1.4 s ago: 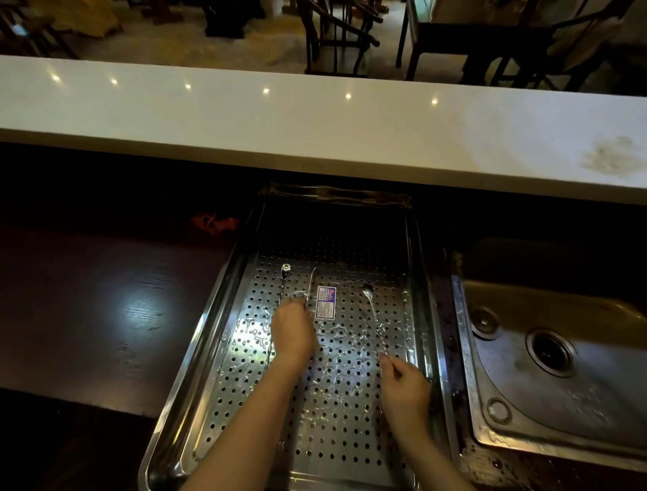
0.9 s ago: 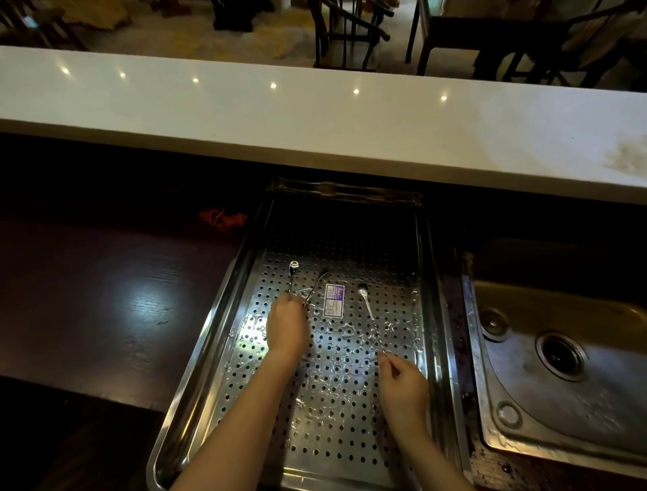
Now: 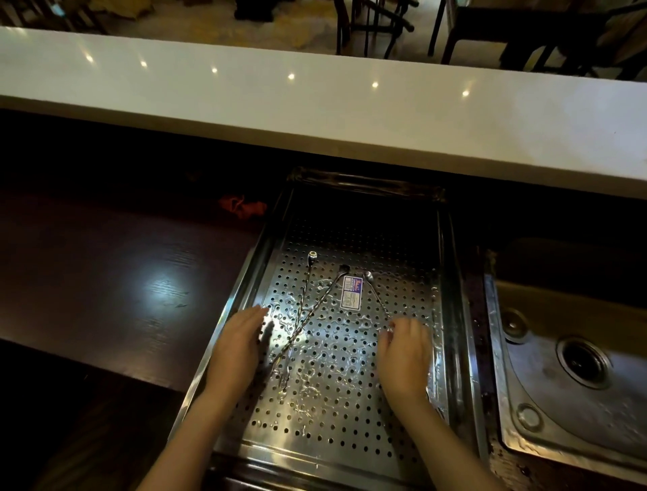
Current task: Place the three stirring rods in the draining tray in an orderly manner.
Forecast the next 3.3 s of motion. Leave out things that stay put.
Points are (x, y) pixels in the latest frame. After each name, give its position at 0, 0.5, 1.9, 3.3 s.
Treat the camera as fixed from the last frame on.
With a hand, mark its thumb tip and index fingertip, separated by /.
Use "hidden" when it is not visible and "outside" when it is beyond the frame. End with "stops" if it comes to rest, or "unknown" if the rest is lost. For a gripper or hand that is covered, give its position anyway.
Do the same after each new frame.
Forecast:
twisted metal stirring rod: (304, 322) (309, 310) (347, 333) (345, 332)
twisted metal stirring rod: (392, 327) (396, 329) (397, 330) (408, 336)
left hand: (248, 331)/(262, 305) (259, 342)/(272, 308) (304, 344)/(296, 315) (292, 350)/(293, 338)
right hand: (383, 328)/(388, 323) (324, 304)/(328, 298) (406, 325)/(410, 308) (344, 349)/(350, 342)

